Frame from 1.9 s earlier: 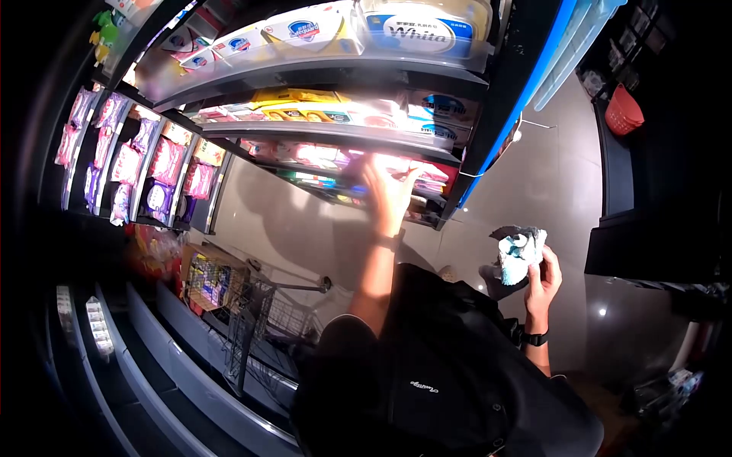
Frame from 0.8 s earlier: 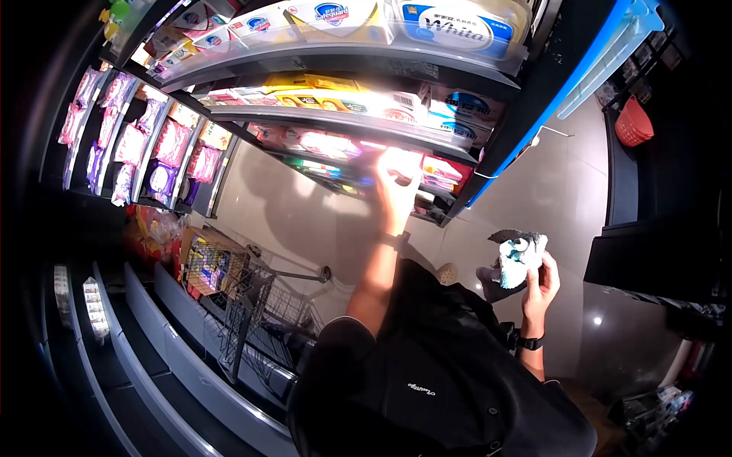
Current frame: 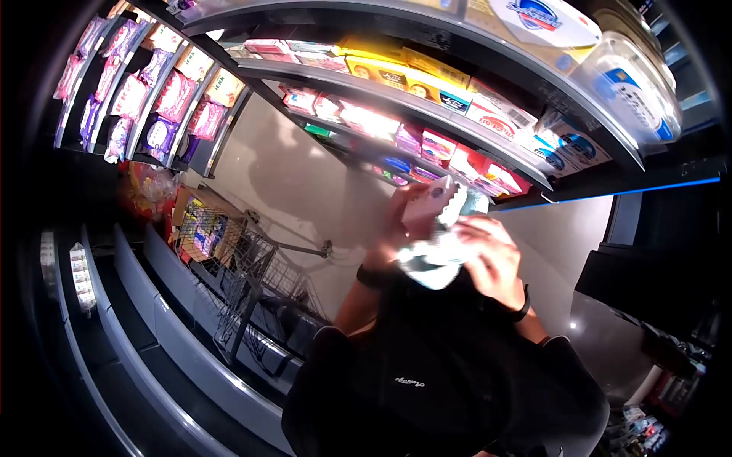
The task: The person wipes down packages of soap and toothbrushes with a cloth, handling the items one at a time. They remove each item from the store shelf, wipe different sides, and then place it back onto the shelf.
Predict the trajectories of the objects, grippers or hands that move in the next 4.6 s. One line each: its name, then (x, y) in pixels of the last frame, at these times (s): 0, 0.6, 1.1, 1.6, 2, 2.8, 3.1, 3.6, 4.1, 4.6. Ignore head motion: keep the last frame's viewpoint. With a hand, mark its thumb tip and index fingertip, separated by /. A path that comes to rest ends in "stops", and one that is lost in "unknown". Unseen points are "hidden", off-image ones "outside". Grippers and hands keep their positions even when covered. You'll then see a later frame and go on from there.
blue and white striped cloth: (439, 254) (448, 212) (444, 172) (403, 174) (385, 186) (507, 221) (521, 240) (543, 250) (552, 248) (552, 249)
pale pink soap box with blue logo: (431, 206) (369, 168) (385, 199) (367, 162) (381, 178) (451, 177) (461, 164) (465, 162) (458, 160) (466, 160)
left hand: (425, 221)/(424, 183) (339, 188)/(363, 148) (382, 233)/(368, 170) (359, 205)/(358, 131) (360, 211)/(386, 155) (439, 194)/(445, 149) (462, 176)/(458, 144) (477, 168)/(458, 149) (468, 161)/(450, 133) (470, 167)/(458, 141)
right hand: (462, 251)/(460, 240) (471, 215)/(478, 196) (424, 187)/(447, 150) (403, 182)/(414, 163) (401, 181)/(409, 169) (516, 232)/(530, 224) (529, 254)/(542, 244) (551, 262)/(562, 254) (560, 259)/(571, 251) (561, 259)/(572, 252)

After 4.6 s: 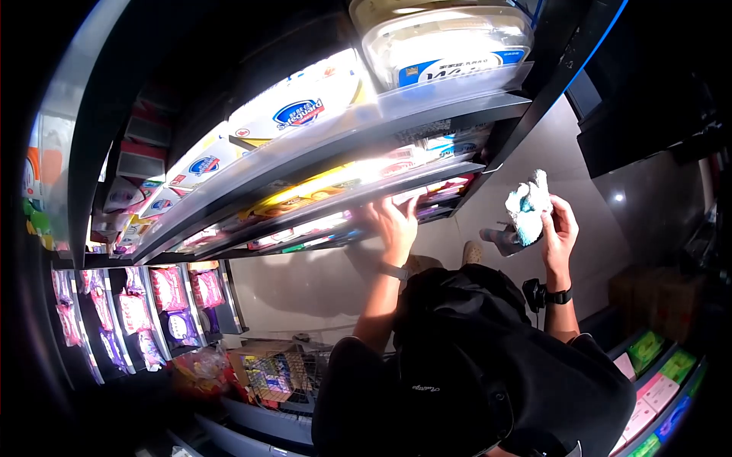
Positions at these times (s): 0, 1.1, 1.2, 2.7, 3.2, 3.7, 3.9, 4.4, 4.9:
blue and white striped cloth: (527, 210) (545, 220) (546, 219) (488, 251) (499, 256) (499, 250) (517, 229) (515, 263) (544, 240)
bright pink soap pack with yellow edge: (451, 186) (456, 183) (458, 181) (478, 224) (456, 231) (467, 264) (467, 238) (496, 244) (508, 238)
left hand: (415, 197)/(389, 187) (461, 185)/(457, 180) (462, 186)/(462, 181) (483, 254)/(474, 229) (449, 248)/(442, 208) (474, 251)/(483, 211) (450, 256)/(466, 210) (497, 266)/(478, 211) (514, 270)/(498, 200)
right hand: (542, 211)/(546, 196) (558, 224)/(562, 211) (559, 223)/(563, 210) (503, 255)/(500, 242) (498, 245)/(502, 224) (515, 250)/(522, 234) (530, 232)/(531, 216) (532, 227)/(505, 224) (541, 253)/(538, 211)

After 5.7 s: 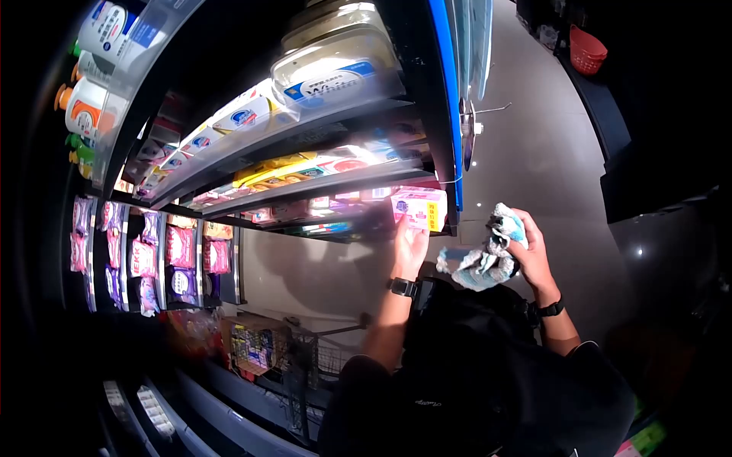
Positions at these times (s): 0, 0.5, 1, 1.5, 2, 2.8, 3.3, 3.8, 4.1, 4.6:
blue and white striped cloth: (489, 254) (518, 249) (515, 244) (513, 246) (514, 249) (518, 246) (512, 241) (506, 239) (499, 237) (453, 237)
bright pink soap pack with yellow edge: (419, 209) (416, 199) (417, 195) (415, 196) (415, 197) (412, 192) (412, 193) (409, 196) (404, 195) (401, 194)
left hand: (403, 215)/(413, 204) (396, 203)/(406, 192) (401, 195)/(404, 193) (394, 195)/(407, 193) (396, 197)/(407, 194) (404, 196)/(408, 192) (412, 193)/(421, 206) (389, 199)/(404, 208) (391, 198)/(405, 206) (351, 195)/(335, 190)
right hand: (505, 242)/(504, 213) (539, 234)/(536, 203) (531, 228)/(530, 198) (533, 228)/(531, 199) (532, 229)/(531, 201) (537, 226)/(535, 201) (531, 221)/(528, 195) (521, 216)/(519, 191) (514, 217)/(512, 189) (463, 223)/(467, 200)

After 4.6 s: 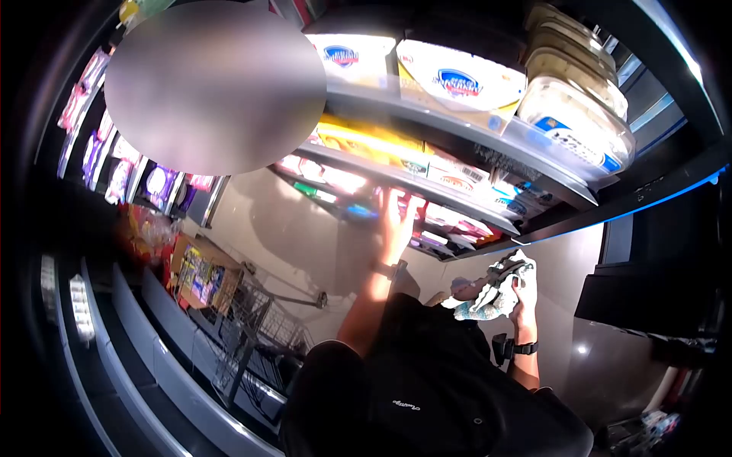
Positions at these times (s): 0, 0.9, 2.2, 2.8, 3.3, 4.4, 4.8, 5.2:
blue and white striped cloth: (496, 289) (446, 257) (345, 208) (350, 202) (367, 215) (470, 288) (458, 271) (422, 255)
small purple soap pack: (403, 203) (379, 194) (326, 219) (340, 223) (350, 221) (399, 201) (387, 196) (387, 196)
left hand: (415, 199)/(401, 184) (391, 191)/(393, 180) (320, 215)/(352, 193) (331, 218)/(350, 189) (359, 224)/(371, 206) (414, 199)/(403, 182) (367, 208)/(347, 185) (356, 167)/(318, 153)
right hand: (514, 284)/(521, 263) (459, 265)/(478, 248) (359, 208)/(373, 192) (363, 205)/(377, 192) (361, 245)/(357, 212) (481, 292)/(484, 279) (480, 273)/(465, 264) (448, 257)/(435, 248)

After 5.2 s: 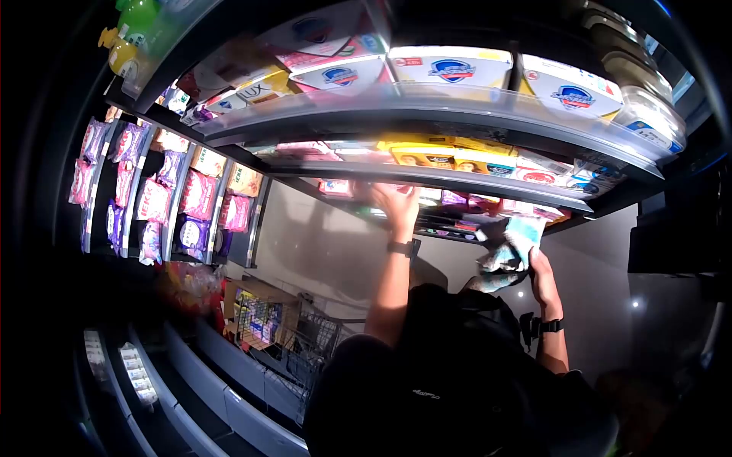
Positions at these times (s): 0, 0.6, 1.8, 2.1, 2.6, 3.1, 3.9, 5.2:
blue and white striped cloth: (508, 251) (477, 243) (406, 246) (458, 245) (469, 257) (461, 255) (434, 259) (320, 210)
small light pink soap pack: (397, 189) (385, 204) (382, 246) (373, 218) (396, 190) (389, 191) (397, 193) (397, 193)
left hand: (419, 178)/(375, 172) (396, 209)/(376, 194) (404, 267)/(374, 226) (386, 224)/(352, 201) (412, 182)/(387, 169) (403, 190)/(371, 174) (372, 189)/(354, 179) (334, 225)/(333, 204)
right hand: (534, 248)/(517, 242) (505, 241)/(486, 230) (421, 242)/(422, 223) (486, 235)/(473, 224) (498, 255)/(483, 241) (496, 251)/(478, 239) (466, 253)/(450, 243) (329, 247)/(312, 222)

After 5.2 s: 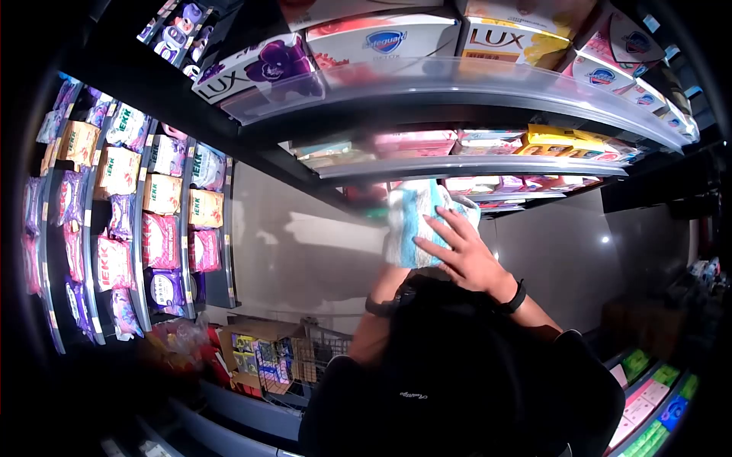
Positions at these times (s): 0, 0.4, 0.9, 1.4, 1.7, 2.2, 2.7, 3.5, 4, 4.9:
blue and white striped cloth: (423, 222) (459, 235) (512, 243) (530, 226) (534, 226) (540, 221) (530, 220) (525, 222) (509, 224) (481, 221)
White brand soap with red label: hidden (449, 266) (473, 243) (486, 235) (485, 241) (500, 267) (496, 248) (410, 184) (419, 187) (419, 187)
left hand: (428, 236)/(416, 211) (435, 259)/(430, 230) (473, 238)/(446, 203) (512, 253)/(492, 205) (513, 256)/(489, 215) (518, 266)/(510, 240) (516, 247)/(502, 222) (410, 189)/(401, 184) (413, 180)/(397, 170) (377, 167)/(364, 160)
right hand: (443, 263)/(421, 239) (483, 231)/(458, 213) (516, 263)/(507, 226) (531, 258)/(529, 216) (542, 251)/(541, 222) (553, 248)/(542, 208) (534, 233)/(527, 209) (538, 230)/(539, 220) (524, 230)/(523, 220) (500, 227)/(499, 218)

